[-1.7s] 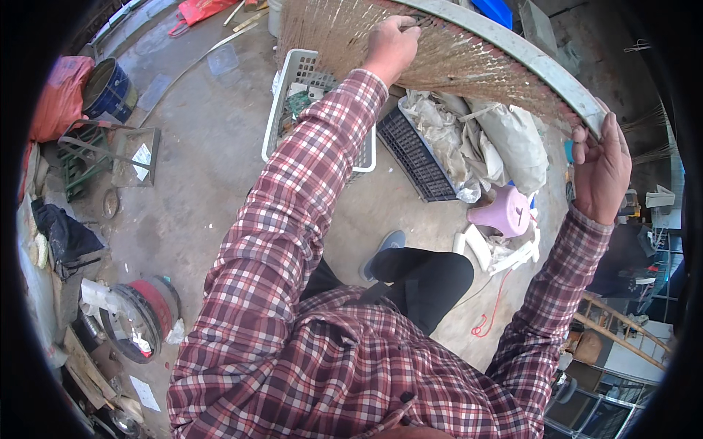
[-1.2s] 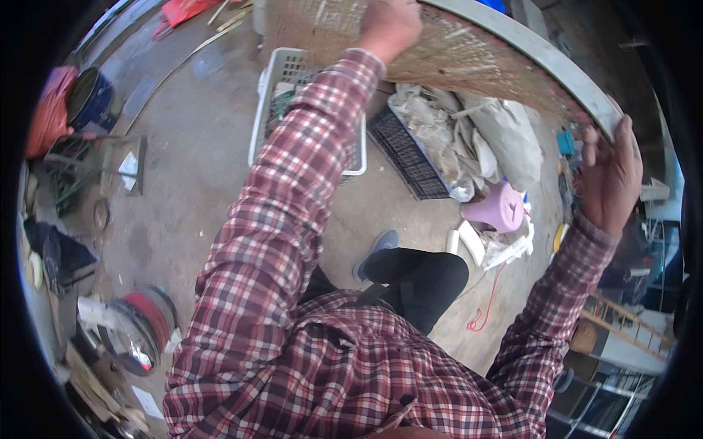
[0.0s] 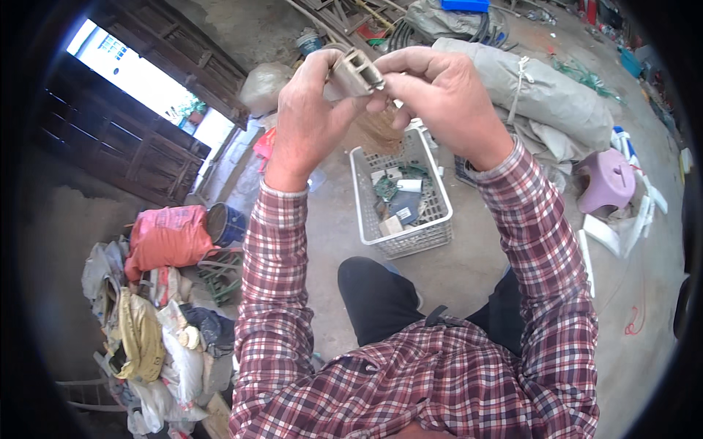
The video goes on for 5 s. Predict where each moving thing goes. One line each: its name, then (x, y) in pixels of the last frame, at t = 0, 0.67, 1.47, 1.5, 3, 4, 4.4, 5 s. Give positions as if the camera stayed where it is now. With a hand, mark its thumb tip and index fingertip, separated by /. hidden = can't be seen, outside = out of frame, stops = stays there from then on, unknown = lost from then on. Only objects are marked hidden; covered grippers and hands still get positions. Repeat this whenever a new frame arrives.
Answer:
white rail with brown string fringe: (365, 93) (303, 110) (332, 122) (333, 122) (328, 198) (318, 203) (335, 213) (367, 216)
left hand: (369, 90)/(347, 58) (328, 112)/(296, 90) (351, 125)/(318, 107) (352, 125)/(319, 108) (321, 263)/(295, 246) (290, 280)/(282, 279) (290, 269)/(315, 274) (358, 266)/(365, 274)
right hand: (391, 74)/(377, 70) (346, 123)/(339, 103) (360, 132)/(356, 125) (360, 132)/(357, 125) (323, 230)/(307, 242) (304, 252)/(297, 258) (326, 257)/(316, 261) (369, 262)/(374, 279)

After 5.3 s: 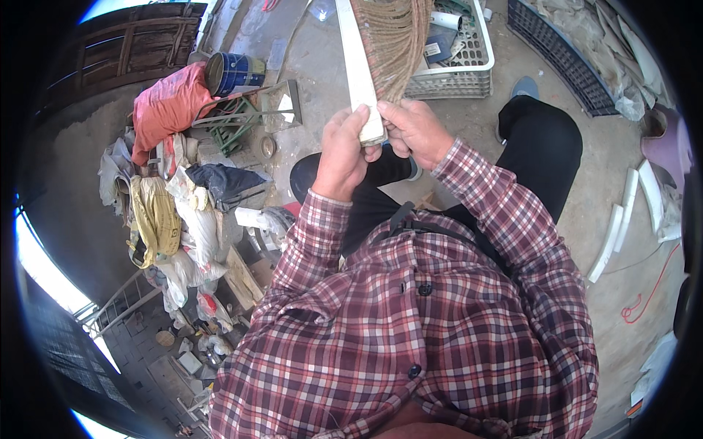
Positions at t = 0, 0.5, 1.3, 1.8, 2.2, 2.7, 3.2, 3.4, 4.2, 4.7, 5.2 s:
left hand: (363, 106)/(373, 116) (372, 120)/(379, 125) (361, 115)/(369, 120) (363, 105)/(370, 111) (352, 91)/(363, 97) (344, 87)/(356, 92) (351, 90)/(359, 97) (348, 90)/(356, 97) (356, 86)/(361, 94) (358, 86)/(364, 94) (360, 91)/(365, 98)
right hand: (381, 106)/(382, 119) (382, 85)/(372, 95) (376, 100)/(370, 106) (378, 85)/(370, 92) (374, 88)/(375, 105) (372, 94)/(371, 109) (369, 70)/(366, 86) (367, 78)/(361, 90) (380, 97)/(383, 109) (385, 93)/(383, 106) (379, 87)/(375, 102)

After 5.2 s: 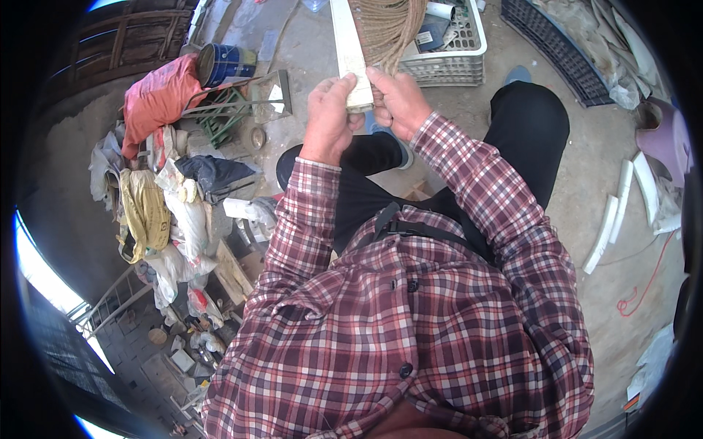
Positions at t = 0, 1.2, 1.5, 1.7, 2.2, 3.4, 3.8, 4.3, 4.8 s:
white rail with brown string fringe: (368, 31) (377, 31) (372, 30) (371, 28) (378, 34) stops
left hand: (351, 75)/(356, 82) (368, 87)/(372, 93) (372, 94)/(372, 97) (365, 90)/(369, 97) (372, 67)/(378, 76) (373, 68)/(379, 77) (379, 73)/(386, 81) (380, 74)/(385, 82) (376, 81)/(381, 88)
right hand: (370, 71)/(366, 87) (388, 63)/(376, 67) (378, 56)/(367, 61) (376, 59)/(366, 66) (423, 84)/(421, 87) (400, 78)/(407, 94) (403, 70)/(394, 82) (400, 69)/(391, 82) (396, 66)/(382, 71)

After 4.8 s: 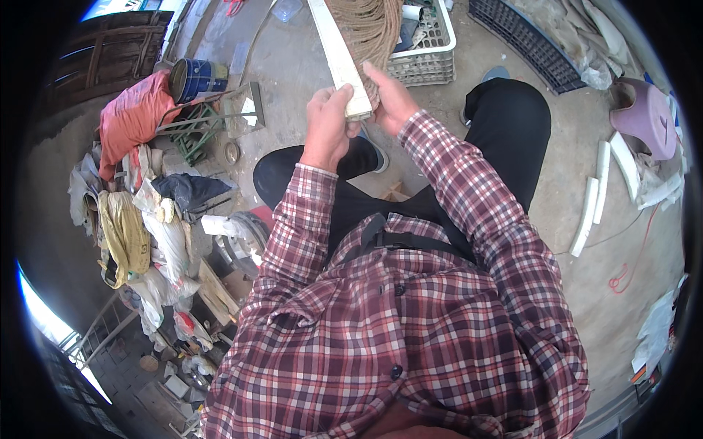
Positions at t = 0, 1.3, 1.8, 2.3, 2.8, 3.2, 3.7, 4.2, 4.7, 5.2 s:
white rail with brown string fringe: (351, 35) (335, 51) (344, 44) outside (381, 1) outside stops
left hand: (347, 84)/(353, 90) (335, 103)/(339, 106) (341, 95)/(340, 101) (409, 43)/(407, 54) (374, 3)/(382, 8) outside (406, 2)/(421, 10) outside outside outside
right hand: (366, 68)/(353, 75) (337, 55)/(329, 63) (363, 57)/(378, 55) (395, 71)/(406, 41) (463, 39)/(449, 31) (472, 29)/(460, 22) (479, 34)/(471, 31) (481, 29)/(474, 26) (494, 27)/(489, 25) (491, 33)/(486, 29)

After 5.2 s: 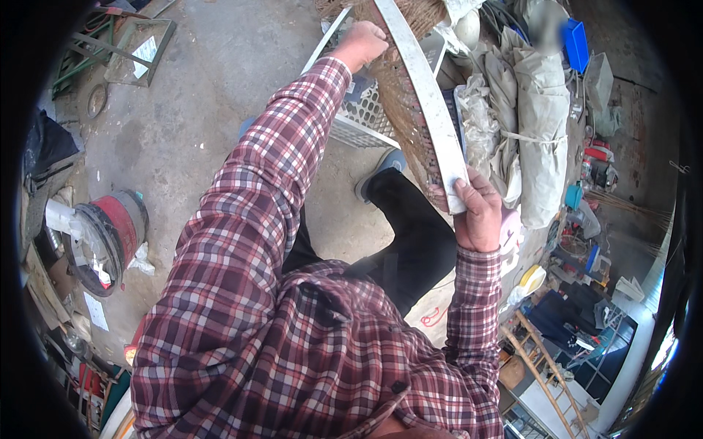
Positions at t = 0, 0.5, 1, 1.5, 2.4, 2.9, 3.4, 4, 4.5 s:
white rail with brown string fringe: (409, 71) (408, 74) (419, 78) (470, 92) (459, 63) (434, 56) (380, 68) (314, 76) (322, 67)
left hand: (389, 47)/(386, 41) (393, 42)/(391, 46) (403, 42)/(398, 49) (455, 92)/(437, 74) (431, 76)/(453, 52) (397, 57)/(408, 48) (293, 82)/(286, 70) (257, 110)/(270, 123) (259, 125)/(271, 128)
right hand: (460, 184)/(451, 167) (460, 184)/(452, 168) (476, 188)/(467, 172) (532, 160)/(508, 138) (479, 84)/(456, 66) (411, 117)/(379, 124) (337, 112)/(316, 124) (279, 150)/(271, 165) (276, 162)/(272, 166)

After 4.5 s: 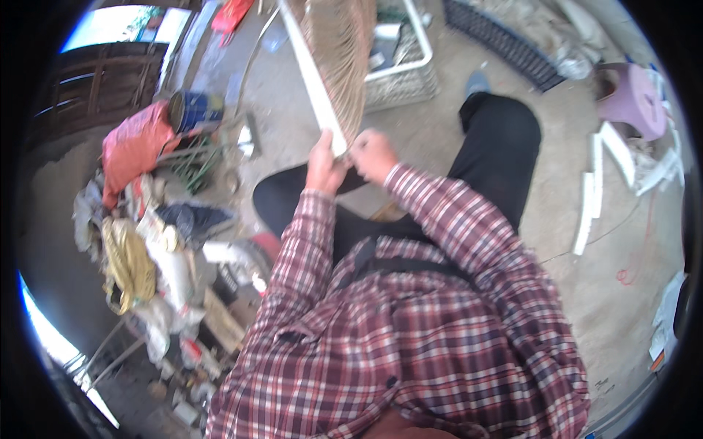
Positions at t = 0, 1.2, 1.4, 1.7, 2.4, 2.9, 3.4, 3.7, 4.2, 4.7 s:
white rail with brown string fringe: (327, 66) (349, 27) (338, 39) (328, 48) (331, 54) (332, 53) (331, 57) (331, 57) stops
left hand: (324, 129)/(340, 126) (335, 74)/(355, 73) (336, 81)/(352, 79) (330, 88)/(347, 89) (334, 97)/(349, 100) (337, 97)/(353, 99) (336, 104)/(352, 109) stops
right hand: (353, 145)/(355, 151) (359, 100)/(368, 96) (357, 107)/(370, 106) (367, 100)/(374, 114) (350, 99)/(355, 113) (356, 90)/(359, 110) (345, 97)/(345, 105) (346, 96)/(345, 104) (345, 93)/(344, 101) (349, 100)/(346, 109)

